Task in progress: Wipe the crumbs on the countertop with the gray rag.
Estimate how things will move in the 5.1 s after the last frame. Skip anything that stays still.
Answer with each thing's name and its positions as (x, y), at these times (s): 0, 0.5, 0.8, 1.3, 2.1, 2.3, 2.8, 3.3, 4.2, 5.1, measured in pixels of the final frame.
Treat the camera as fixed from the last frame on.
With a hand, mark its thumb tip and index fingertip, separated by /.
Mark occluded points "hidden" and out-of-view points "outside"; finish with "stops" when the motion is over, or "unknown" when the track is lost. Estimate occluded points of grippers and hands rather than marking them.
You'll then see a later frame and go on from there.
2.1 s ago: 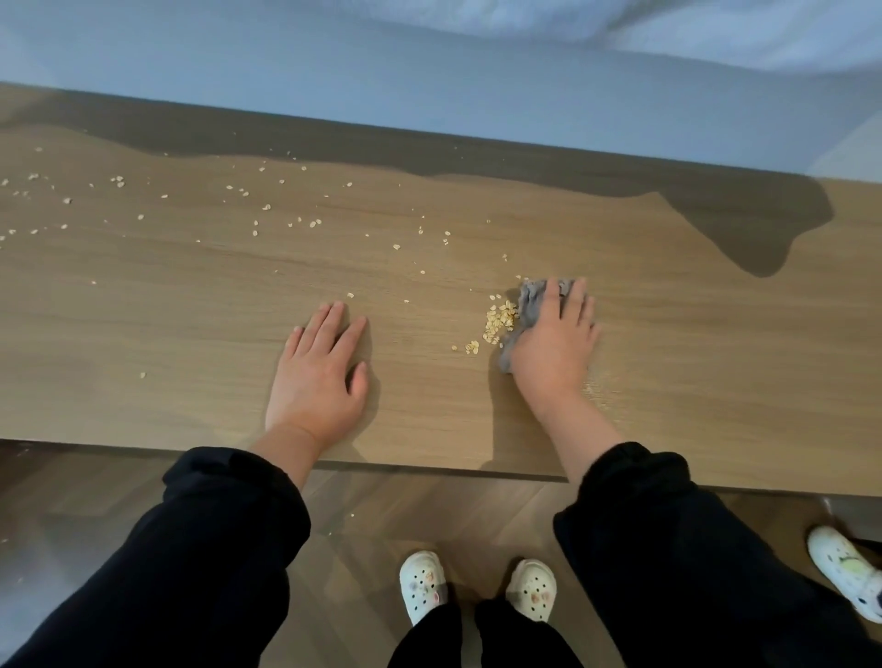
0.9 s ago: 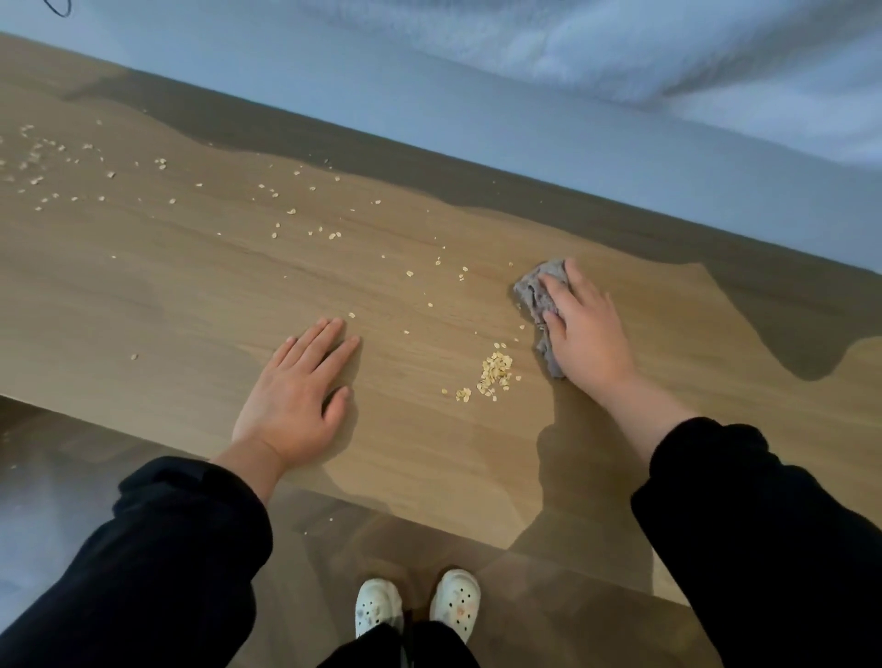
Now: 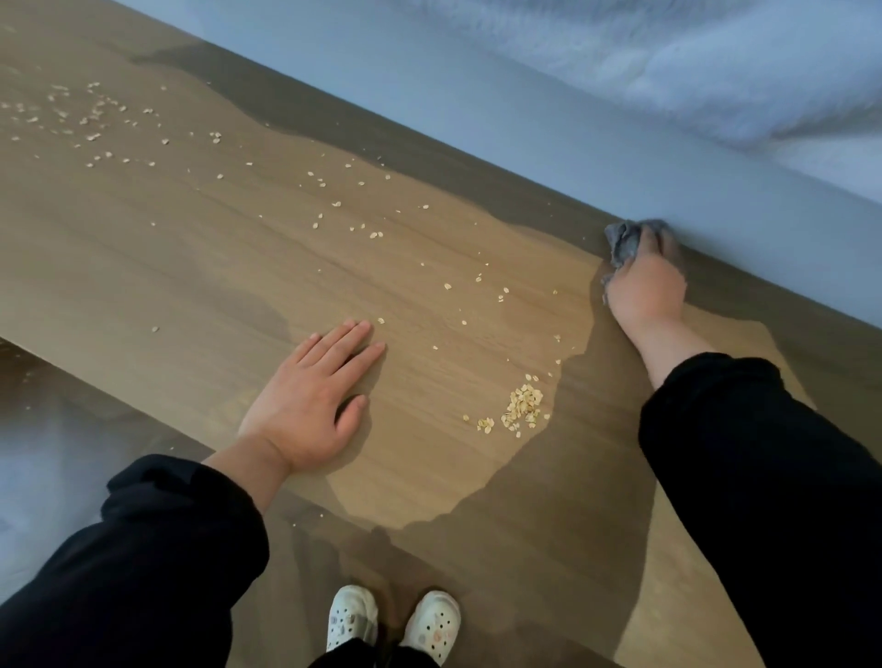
gray rag: (628, 245) (560, 206) (509, 259) (533, 311) (632, 356) (586, 368) (610, 372) (629, 434) (487, 339) (496, 451)
pile of oat crumbs: (522, 405) (522, 405) (522, 405) (522, 405) (522, 405) (522, 405) (522, 405) (522, 405) (450, 379) (435, 358)
left hand: (361, 393)/(376, 343) (363, 394)/(378, 343) (361, 395)/(377, 344) (362, 394)/(377, 343) (361, 392)/(377, 341) (362, 393)/(377, 342) (362, 393)/(378, 340) (299, 369)/(325, 328) (277, 355)/(300, 306) (281, 351)/(302, 305)
right hand: (614, 268)/(644, 228) (535, 247)/(571, 198) (537, 261)/(499, 232) (558, 322)/(518, 287) (651, 380)/(650, 333) (580, 399)/(608, 345) (613, 400)/(631, 347) (625, 462)/(659, 425) (481, 377)/(507, 315) (477, 483)/(532, 443)

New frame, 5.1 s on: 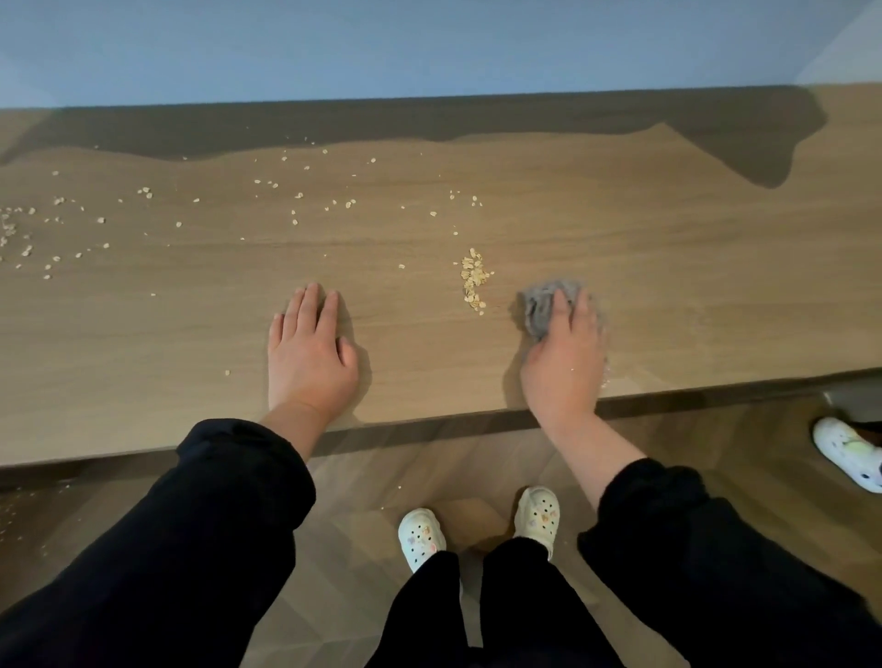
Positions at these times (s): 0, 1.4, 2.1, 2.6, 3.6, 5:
gray rag: (543, 310) (593, 349) (550, 299) (515, 264) (472, 198) (436, 137)
left hand: (338, 335)/(328, 292) (440, 373)/(413, 324) (325, 302)/(297, 264) (327, 306)/(297, 268) stops
right hand: (543, 339)/(565, 289) (592, 345)/(601, 296) (555, 293)/(584, 266) (523, 268)/(545, 231) (490, 200)/(475, 155) (444, 163)/(434, 112)

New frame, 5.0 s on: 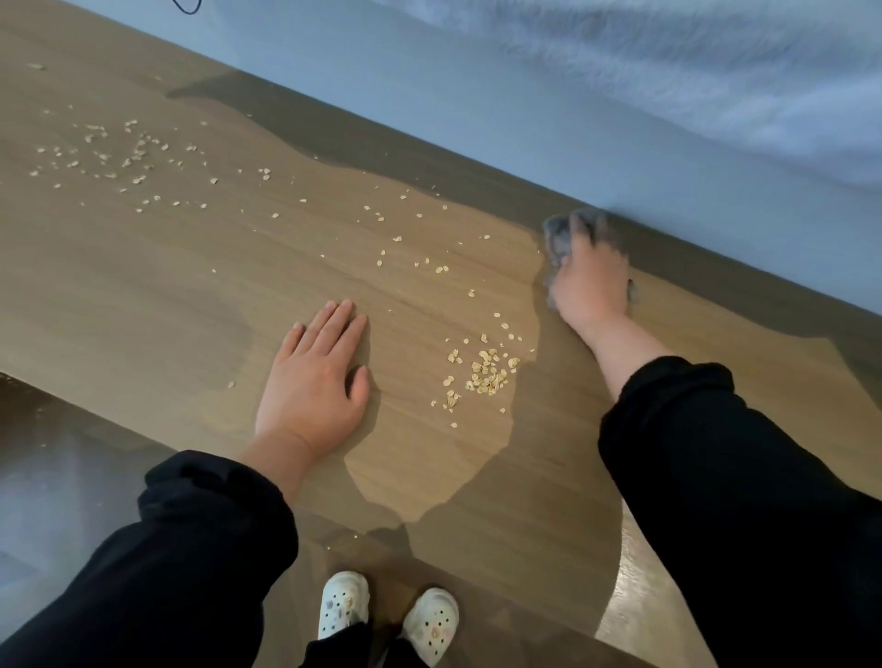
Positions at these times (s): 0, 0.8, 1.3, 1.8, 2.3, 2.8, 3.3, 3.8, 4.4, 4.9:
gray rag: (562, 241) (523, 225) (559, 239) (603, 263) (605, 308) (604, 337) (585, 334) (627, 370) (579, 385) (528, 333)
left hand: (362, 364)/(358, 313) (363, 364)/(359, 314) (361, 364)/(359, 315) (357, 363)/(357, 313) (355, 366)/(358, 312) (356, 364)/(358, 309) (356, 365)/(358, 310) (357, 361)/(359, 309) (270, 320)/(300, 277) (248, 311)/(279, 275)
right hand: (558, 270)/(573, 217) (538, 234)/(524, 193) (581, 243)/(546, 207) (623, 268)/(588, 237) (616, 349)/(619, 298) (600, 370)/(625, 319) (581, 357)/(610, 302) (612, 399)/(659, 360) (565, 413)/(619, 372) (534, 363)/(550, 305)

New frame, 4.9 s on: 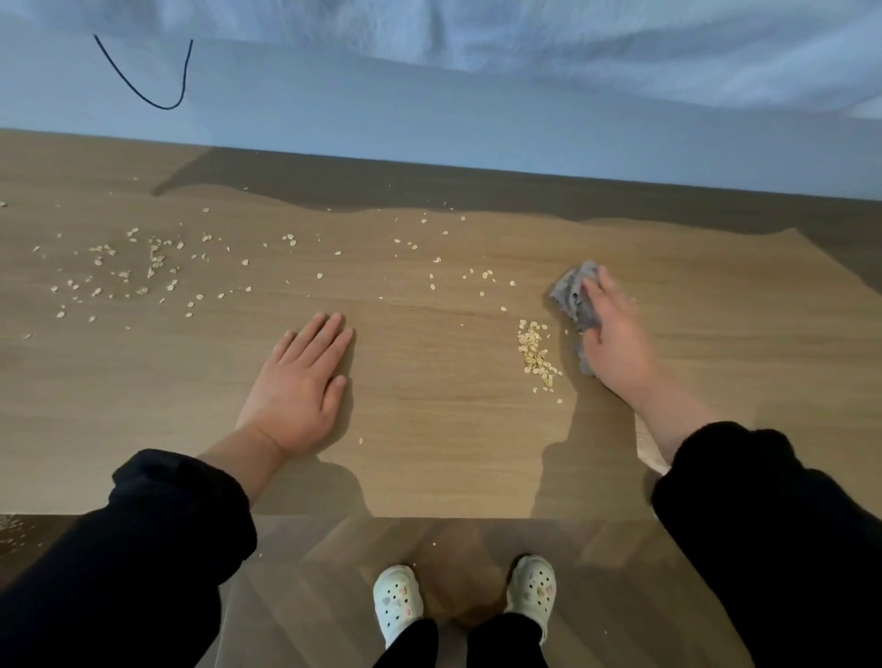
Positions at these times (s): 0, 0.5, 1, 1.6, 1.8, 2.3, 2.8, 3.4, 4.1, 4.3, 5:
gray rag: (579, 303) (536, 321) (521, 301) (494, 268) (560, 284) (558, 336) (600, 399) (658, 438) (587, 433) (539, 393) (568, 355)
pile of oat crumbs: (535, 353) (503, 331) (493, 340) (451, 335) stops
left hand: (341, 372)/(345, 329) (349, 384)/(355, 331) (346, 381)/(356, 331) (345, 380)/(354, 330) (346, 381)/(355, 330) (344, 379)/(355, 330) (322, 408)/(334, 359) (328, 447)/(317, 386) (301, 441)/(316, 392) (295, 432)/(308, 369) (284, 423)/(285, 359)
right hand: (594, 327)/(590, 274) (515, 348)/(559, 301) (514, 336)/(547, 276) (505, 295)/(507, 236) (575, 308)/(577, 256) (567, 370)/(581, 312) (600, 434)/(633, 380) (647, 468)/(689, 423) (557, 454)/(626, 429) (501, 411)/(581, 393) (546, 385)/(607, 352)

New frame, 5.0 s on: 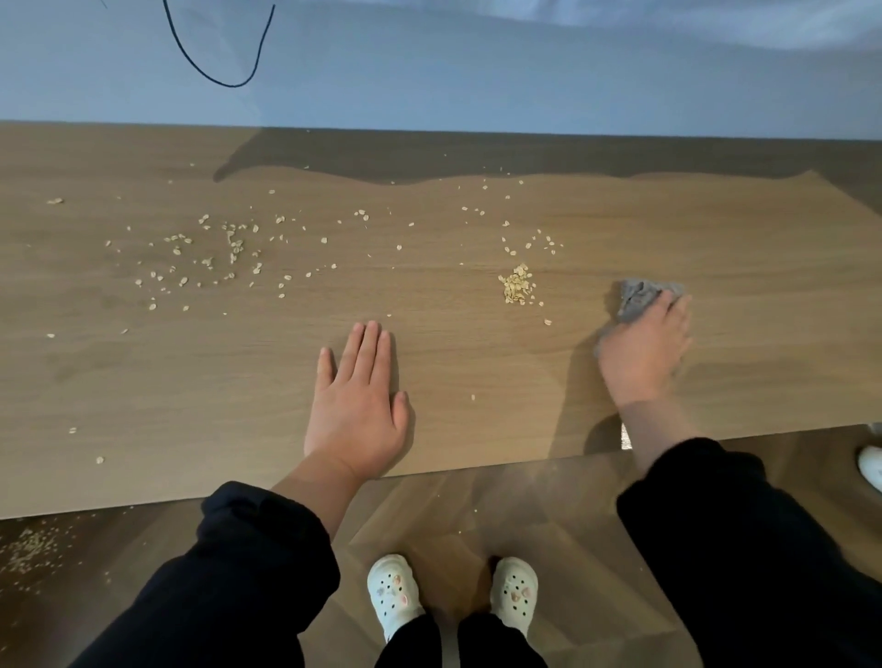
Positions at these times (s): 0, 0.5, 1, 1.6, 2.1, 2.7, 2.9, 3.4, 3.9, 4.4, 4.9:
gray rag: (641, 302) (602, 296) (539, 232) (532, 237) (516, 166) (516, 151) (469, 167) (466, 159) (522, 134) (502, 229) (533, 209)
left hand: (401, 389)/(381, 331) (379, 377)/(342, 325) (379, 360)/(335, 317) (385, 362)/(338, 320) stops
right hand: (622, 332)/(677, 295) (608, 330)/(635, 275) (551, 257)/(552, 200) (549, 263)/(552, 203) (512, 204)/(521, 152) (517, 186)/(525, 132) (490, 198)/(467, 142) (491, 179)/(457, 131) (538, 140)/(499, 107) (526, 242)/(499, 201) (530, 194)/(526, 160)

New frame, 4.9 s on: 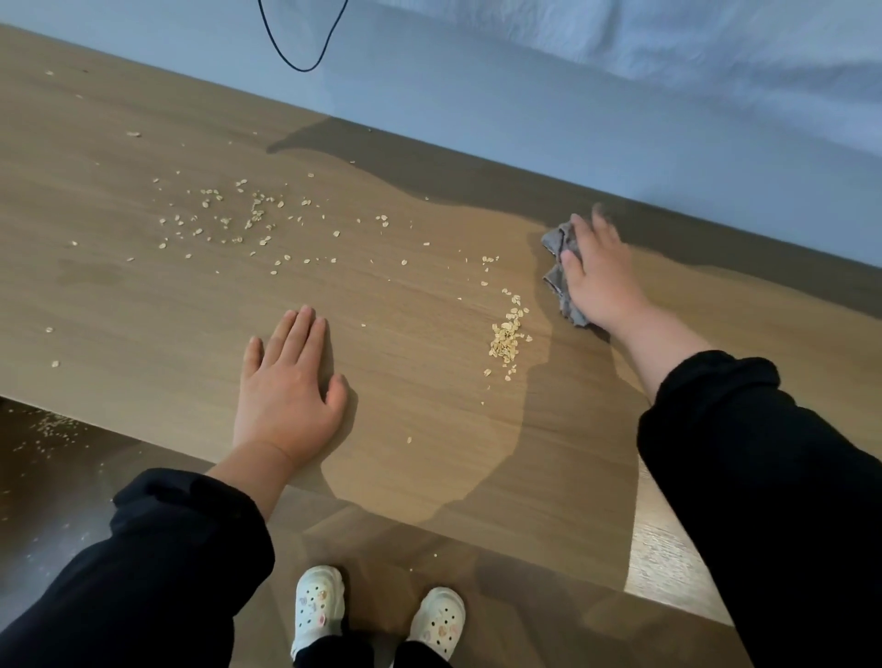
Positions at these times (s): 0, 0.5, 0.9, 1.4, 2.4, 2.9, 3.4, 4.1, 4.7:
gray rag: (565, 267) (557, 242) (547, 201) (523, 218) (609, 285) (573, 313) (567, 415) (599, 491) (467, 406)
left hand: (337, 371)/(318, 318) (336, 371)/(319, 319) (335, 371)/(320, 320) (336, 371)/(320, 319) (334, 372)/(318, 316) (335, 371)/(318, 316) (333, 370)/(316, 315) (315, 385)/(326, 325) (267, 365)/(265, 306)
right hand: (563, 250)/(574, 214) (562, 228)/(563, 202) (544, 216)/(561, 181) (535, 235)/(520, 200) (611, 310)/(630, 262) (580, 340)/(600, 288) (569, 419)/(595, 383) (575, 508)/(638, 490) (437, 415)/(511, 414)

